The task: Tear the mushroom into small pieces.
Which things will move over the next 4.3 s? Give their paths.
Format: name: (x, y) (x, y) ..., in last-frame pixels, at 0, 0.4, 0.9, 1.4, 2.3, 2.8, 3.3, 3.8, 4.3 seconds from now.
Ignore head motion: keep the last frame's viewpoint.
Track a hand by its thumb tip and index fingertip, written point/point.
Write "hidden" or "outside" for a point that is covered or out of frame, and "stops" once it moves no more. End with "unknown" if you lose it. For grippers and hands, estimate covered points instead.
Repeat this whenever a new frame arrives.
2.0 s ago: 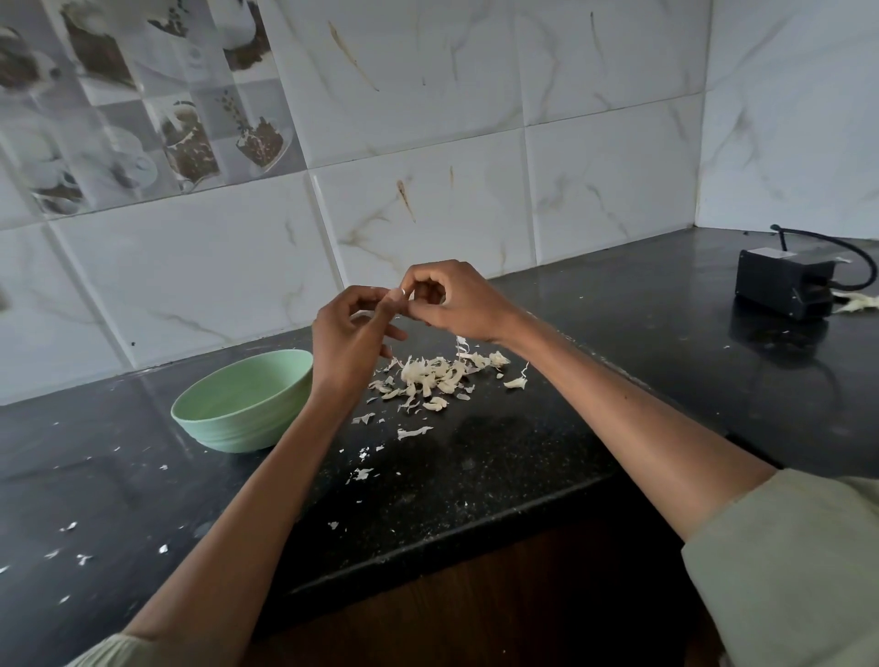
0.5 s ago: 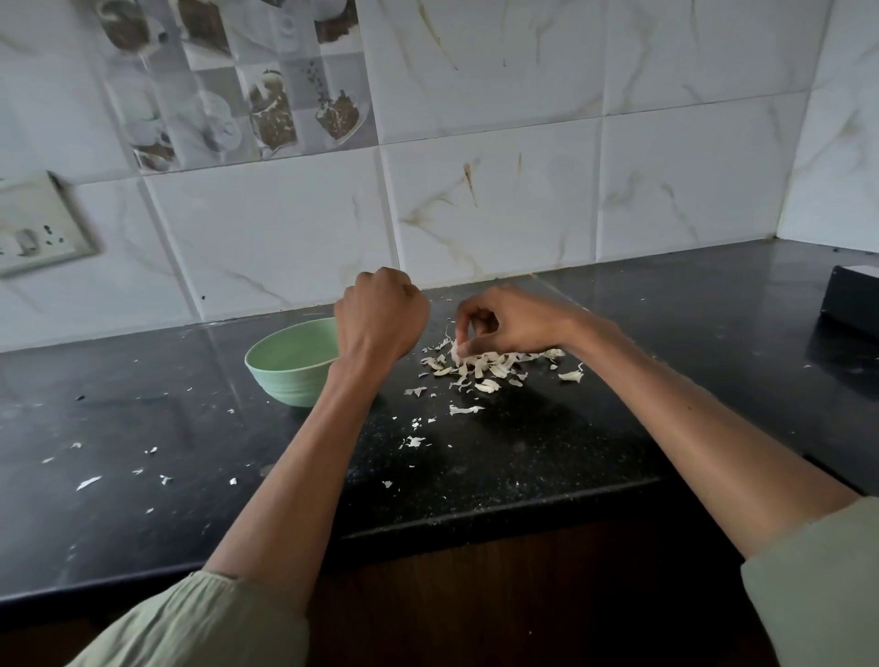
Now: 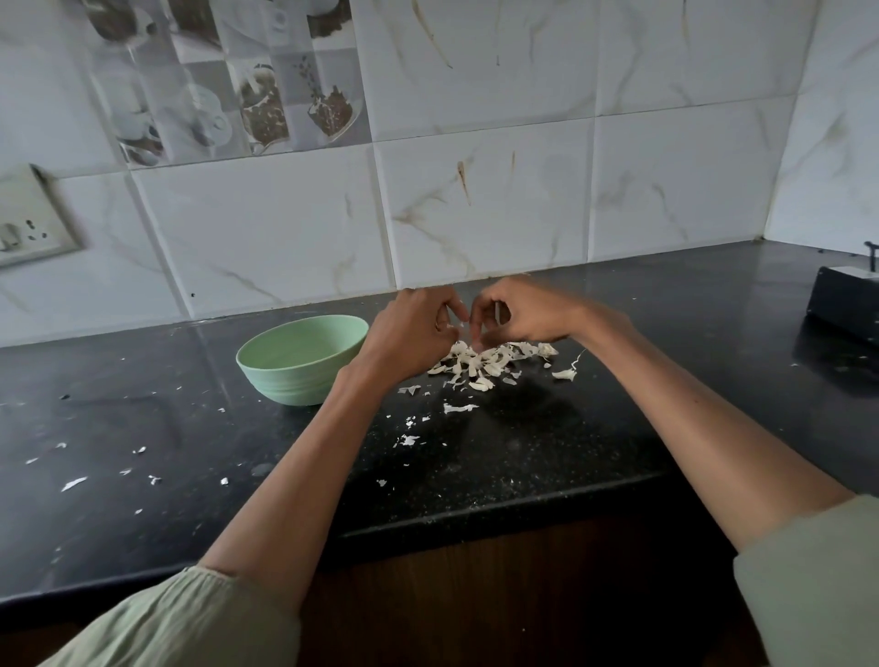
small pale mushroom piece: hidden (472, 358) (469, 317) (459, 310) (479, 285) (525, 329) (521, 292) (514, 313) (532, 331)
left hand: (453, 330)/(466, 318) (448, 313)/(462, 316) (463, 325)/(459, 319) (454, 318)/(455, 315) (491, 319)/(485, 320) (458, 331)/(487, 334) (478, 319)/(483, 326) stops
right hand: (470, 353)/(474, 338) (475, 365)/(468, 357) (469, 312)/(478, 317) (470, 326)/(465, 300) (480, 283)/(478, 286) (519, 332)/(530, 330) (521, 286)/(528, 294) (516, 315)/(521, 313) (533, 330)/(545, 341)

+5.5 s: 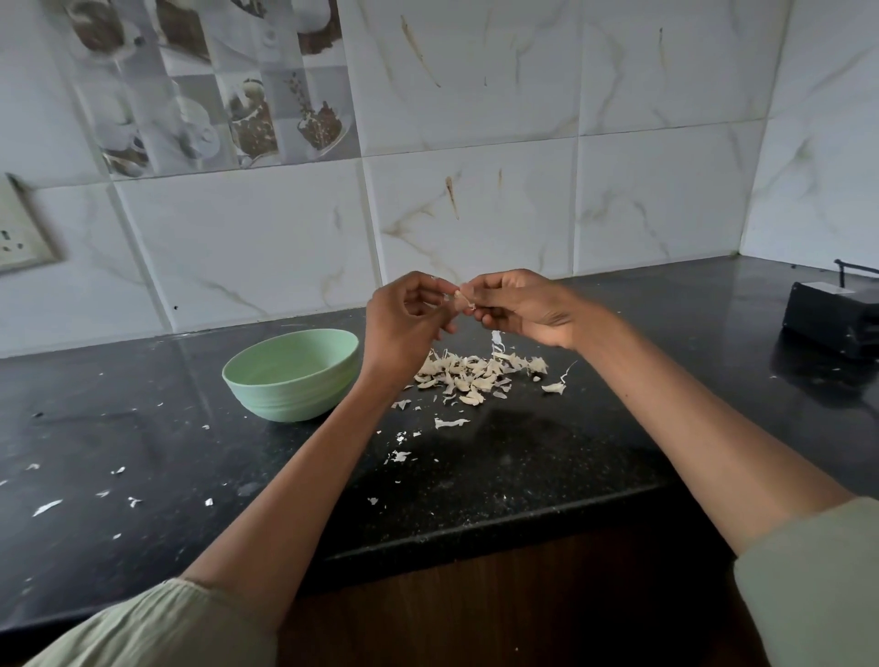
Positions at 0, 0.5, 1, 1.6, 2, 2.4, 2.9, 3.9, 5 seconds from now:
small pale mushroom piece: (459, 298) (448, 291) (449, 296) (453, 299) (446, 303) (437, 299) (452, 308) (457, 315) (455, 302)
left hand: (463, 303)/(450, 295) (449, 300)/(442, 295) (450, 309)/(451, 304) (453, 311)/(454, 305) (448, 313)/(456, 308) (439, 303)/(449, 296) (449, 309)/(454, 315) (452, 314)/(453, 320) (451, 310)/(452, 308)
right hand: (466, 297)/(457, 300) (462, 292)/(467, 284) (453, 296)/(457, 284) (453, 305)/(468, 289) (452, 308)/(466, 295) (456, 276)/(460, 273) (455, 311)/(448, 296) (479, 313)/(468, 315) (463, 301)/(462, 285)

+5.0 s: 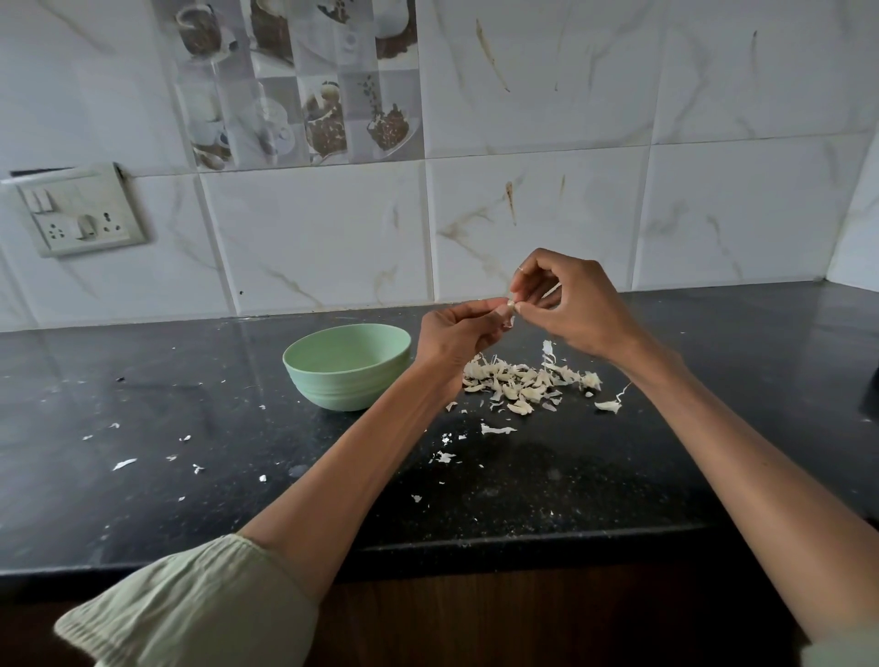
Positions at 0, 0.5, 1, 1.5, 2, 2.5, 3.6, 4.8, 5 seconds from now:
left hand: (506, 316)/(506, 313) (509, 310)/(503, 310) (514, 310)/(509, 309) (502, 311)/(502, 307) (502, 313)/(505, 305) (509, 310)/(493, 308) (509, 323)/(492, 296) (483, 318)/(498, 295) (477, 324)/(499, 291)
right hand: (519, 308)/(520, 292) (518, 308)/(528, 286) (528, 309)/(546, 285) (525, 309)/(545, 286) (531, 286)/(524, 290) (513, 308)/(513, 307) (531, 282)/(521, 294) (500, 308)/(507, 327) (492, 301)/(504, 335)

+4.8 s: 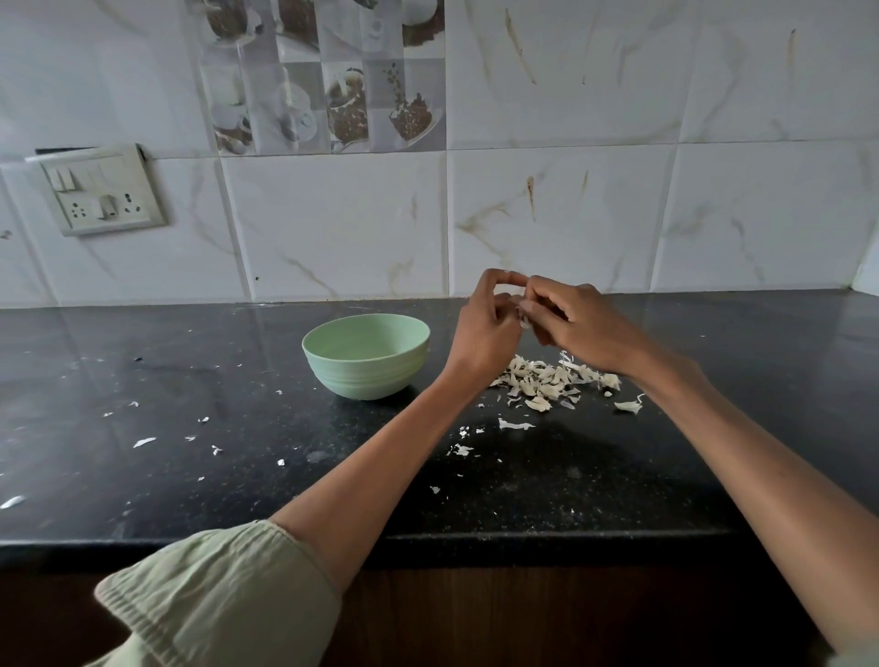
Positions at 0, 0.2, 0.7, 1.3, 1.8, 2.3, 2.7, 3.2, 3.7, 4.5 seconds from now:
small pale mushroom piece: (522, 311) (518, 309) (520, 319) (538, 309) (537, 292) (528, 299) (527, 300) (533, 301) (526, 302) (524, 303)
left hand: (503, 313)/(520, 289) (497, 318)/(521, 285) (497, 326)/(517, 272) (521, 318)/(519, 289) (533, 330)/(534, 316) (520, 302)/(522, 308) (523, 311)/(521, 302) (527, 306)/(525, 304) (517, 297)/(511, 303) (521, 308)/(519, 302)
right hand: (522, 303)/(528, 322) (514, 295)/(524, 330) (519, 300)/(507, 324) (545, 278)/(537, 312) (537, 287)/(537, 291) (529, 310)/(523, 293) (534, 306)/(524, 284) (538, 305)/(544, 294) (532, 301)/(536, 301) (530, 306)/(533, 297)

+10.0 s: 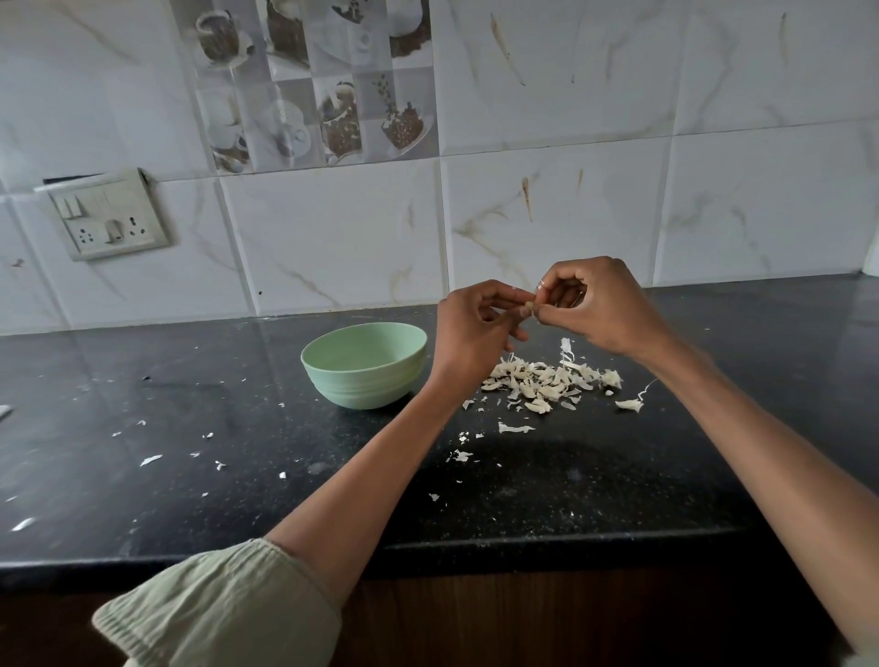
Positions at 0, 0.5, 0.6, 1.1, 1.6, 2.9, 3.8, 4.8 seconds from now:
small pale mushroom piece: (532, 307) (527, 298) (527, 298) (528, 296) (531, 300) (519, 290) (530, 298) (529, 298)
left hand: (529, 308)/(526, 304) (519, 304)/(519, 294) (520, 303)/(519, 292) (523, 299)/(516, 294) (528, 306)/(524, 297) (519, 298)/(515, 289) (521, 301)/(515, 301) (525, 297)/(516, 301)
right hand: (534, 317)/(541, 310) (525, 303)/(540, 280) (526, 305)/(537, 283) (534, 295)/(535, 293) (527, 306)/(536, 300) (546, 288)/(550, 319) (525, 296)/(548, 306) (529, 307)/(534, 287)

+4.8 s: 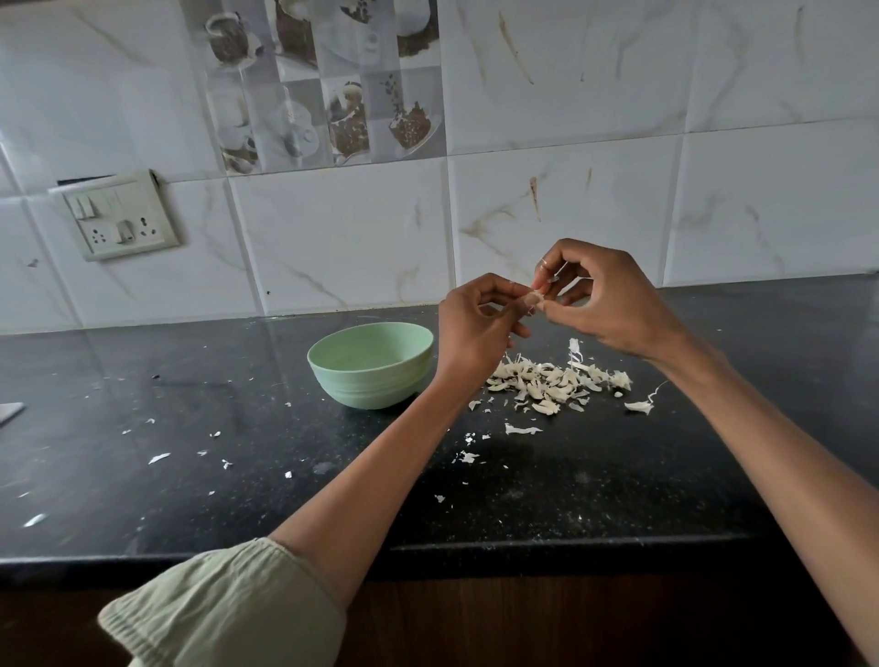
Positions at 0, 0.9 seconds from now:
right hand: (536, 307)/(541, 286) (559, 311)/(560, 306)

